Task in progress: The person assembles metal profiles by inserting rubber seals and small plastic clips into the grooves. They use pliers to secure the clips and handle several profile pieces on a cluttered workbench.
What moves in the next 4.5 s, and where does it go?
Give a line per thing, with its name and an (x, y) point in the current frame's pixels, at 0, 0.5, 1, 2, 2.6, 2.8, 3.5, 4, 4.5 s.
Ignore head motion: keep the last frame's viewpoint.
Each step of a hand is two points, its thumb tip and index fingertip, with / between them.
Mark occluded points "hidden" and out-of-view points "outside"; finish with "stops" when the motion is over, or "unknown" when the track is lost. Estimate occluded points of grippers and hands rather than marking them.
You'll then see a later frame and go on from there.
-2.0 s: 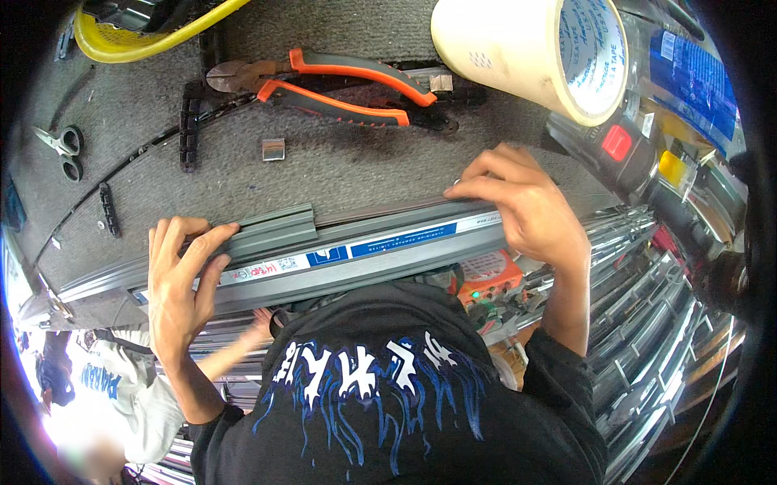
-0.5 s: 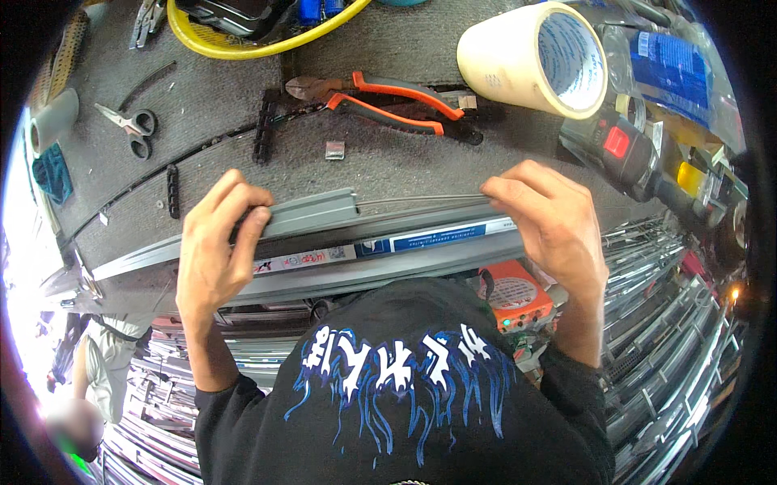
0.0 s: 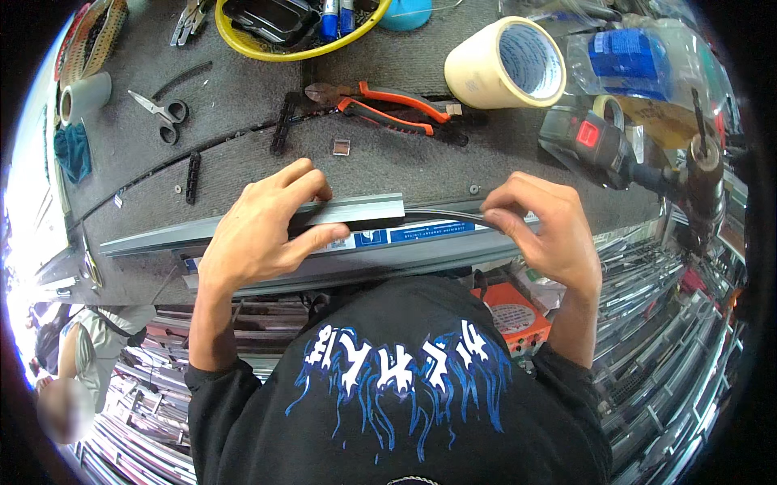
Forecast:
long grey aluminium profile: (243, 227) (255, 244) (250, 243) (262, 231) (292, 222) (271, 224) (284, 219) stops
black rubber seal strip: (340, 224) (301, 242) (258, 247) (269, 235) (293, 227) (273, 228) (285, 223) stops
left hand: (338, 222)/(316, 198) (369, 235)/(347, 219) (403, 242)/(371, 229) (299, 221)/(292, 197) (157, 234)/(132, 240) (170, 226)/(136, 241) (165, 231)/(124, 226) (158, 232)/(126, 225) (152, 233)/(122, 224)
right hand: (477, 218)/(482, 205) (463, 241)/(460, 222) (457, 247)/(450, 217) (432, 234)/(462, 220) (491, 184)/(459, 188) (497, 184)/(469, 186) (497, 186)/(478, 193) (480, 210)/(466, 202) (436, 217)/(456, 200)

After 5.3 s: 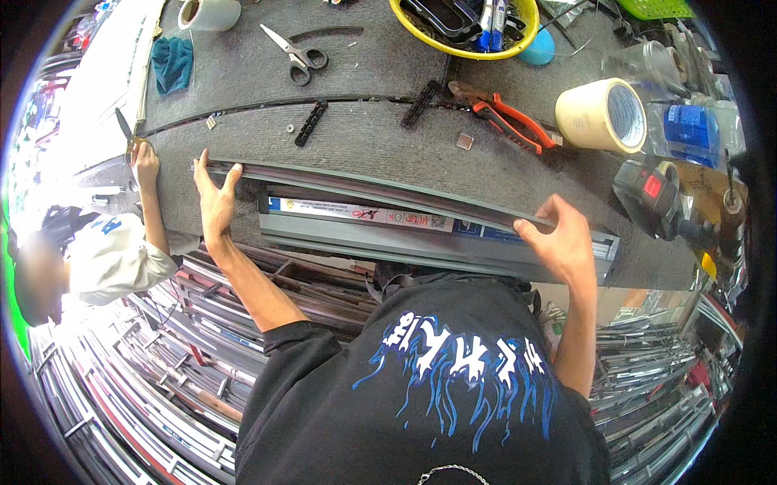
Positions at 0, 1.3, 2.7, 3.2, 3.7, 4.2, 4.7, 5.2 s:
long grey aluminium profile: (382, 188) (469, 192) (479, 191) (492, 196) (534, 214) stops
black rubber seal strip: (382, 192) (470, 196) (482, 195) (495, 203) hidden hidden hidden hidden
clear jar with red lid and handle: hidden (743, 207) (743, 207) (743, 207) (743, 207) (743, 207) (727, 175) (732, 188)
left hand: (237, 166)/(204, 150) (289, 178)/(287, 153) (294, 184)/(292, 161) (306, 170)/(298, 150) (455, 173)/(456, 154) (490, 166)/(476, 161) (490, 146)/(463, 143) (589, 260)/(591, 254)
right hand: (518, 225)/(544, 222) (612, 232)/(617, 212) (594, 232)/(608, 215) (589, 228)/(606, 211) (613, 285)/(614, 263) (695, 287)/(692, 272) unknown

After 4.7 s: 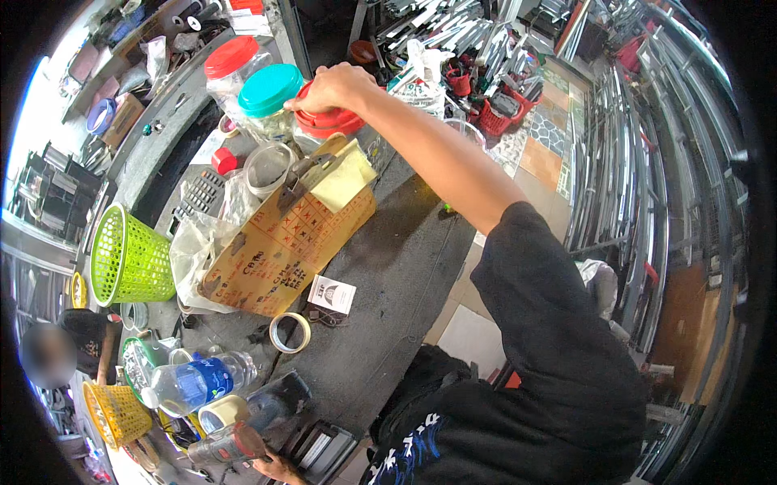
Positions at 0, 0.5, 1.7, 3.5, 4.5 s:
clear jar with red lid and handle: (330, 131) (341, 126) (348, 122) (422, 73) (343, 110)
left hand: (260, 443)/(260, 448) (328, 442)/(321, 443) (348, 153)/(313, 156) (344, 100)/(351, 97) (339, 285)/(323, 284)
right hand: (287, 110)/(329, 80) (290, 104)/(316, 82) (322, 99)/(317, 88) (459, 24)/(450, 18) (335, 86)/(319, 84)

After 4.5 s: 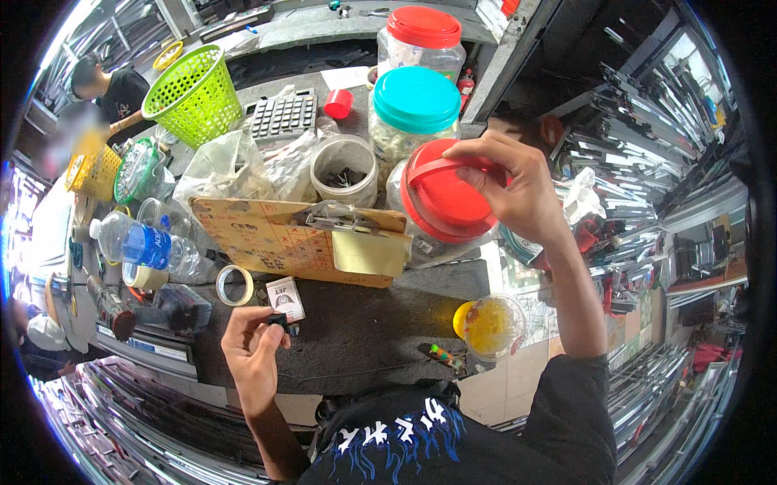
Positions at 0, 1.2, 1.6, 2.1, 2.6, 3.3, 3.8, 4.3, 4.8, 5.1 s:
clear jar with red lid and handle: (443, 202) (420, 221) stops
small black plastic clip: (278, 320) (307, 352) (267, 347) (234, 340) (230, 345) stops
small black plastic clip: (282, 325) (310, 356) (269, 349) (235, 342) stops
thin grey cord: hidden hidden hidden (388, 393) (339, 376) (240, 404) (275, 348) (199, 375) (191, 370) (150, 356)
left hand: (276, 322)/(268, 308) (314, 358)/(310, 341) (254, 360)/(252, 349) (238, 354)/(238, 341) (320, 392)/(329, 373) (274, 386)/(282, 373) (136, 294)/(133, 332) (110, 310)/(122, 345) (100, 315)/(121, 354) (139, 345)/(166, 382)
right hand: (463, 173)/(452, 154) (328, 353)/(328, 324) (270, 357)/(273, 350) (403, 383)/(405, 392) (364, 381)/(358, 381) outside (427, 441)/(428, 435) (408, 395)/(420, 382) (375, 370)/(381, 370) (209, 400)/(217, 373)

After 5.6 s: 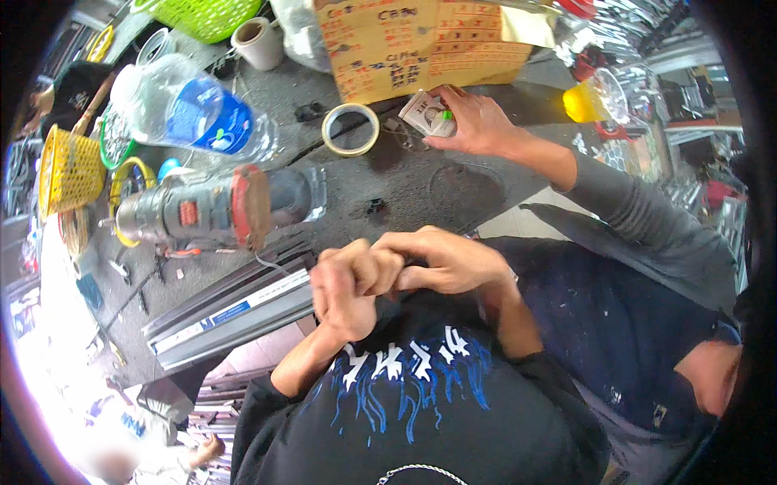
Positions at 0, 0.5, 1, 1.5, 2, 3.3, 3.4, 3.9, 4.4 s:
small black plastic clip: (375, 210) (375, 210) (375, 210) (375, 210) (349, 218) hidden hidden (402, 143) (430, 173)
thin grey cord: (273, 264) (433, 227) (432, 220) (430, 214) (385, 240) hidden hidden (464, 158) (502, 203)
left hand: (310, 266)/(353, 294) (252, 255)/(300, 277) (360, 272)/(382, 257) (372, 290)/(396, 234) (357, 220)/(349, 205) (417, 182)/(420, 169) (419, 176)/(424, 157) (410, 175)/(366, 130) (434, 208)/(387, 151)
right hand: (405, 274)/(390, 257) (361, 281)/(356, 264) (386, 284)/(383, 275) (384, 283)/(383, 280) (402, 242)/(402, 240) (533, 208)/(536, 203) (503, 192)/(506, 191) (493, 178)/(513, 172) (546, 216)/(563, 202)

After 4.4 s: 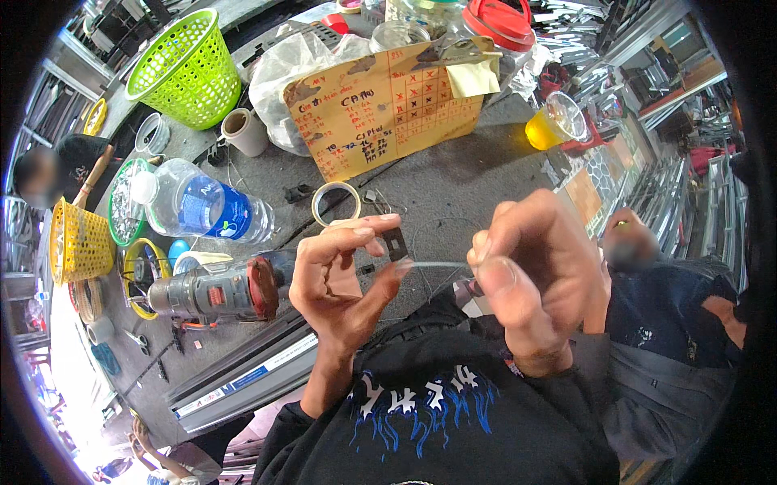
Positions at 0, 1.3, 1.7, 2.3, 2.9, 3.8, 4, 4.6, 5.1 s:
small black plastic clip: (396, 244) (418, 273) (413, 267) (379, 311) (362, 332) hidden hidden hidden hidden
thin grey cord: (437, 264) (444, 277) (461, 264) (414, 268) (391, 297) (362, 331) (368, 326) (294, 367) (245, 403)
small metal plate with holes: hidden hidden hidden hidden hidden hidden hidden (172, 344) (239, 372)
left hand: (407, 269)/(358, 233) (432, 303)/(376, 253) (428, 294)/(374, 250) (397, 321)/(403, 283) (364, 349)/(352, 322) (133, 235)/(130, 237) (135, 234)/(132, 237) (162, 350)/(158, 341) (223, 396)/(226, 358)
right hand: (472, 266)/(486, 252) (488, 278)/(490, 261) (493, 259)/(504, 255) (390, 302)/(382, 308) (380, 332)/(379, 327) (370, 326)/(375, 322) (372, 321)/(378, 316) (320, 386)/(318, 380) (270, 413)/(266, 408)

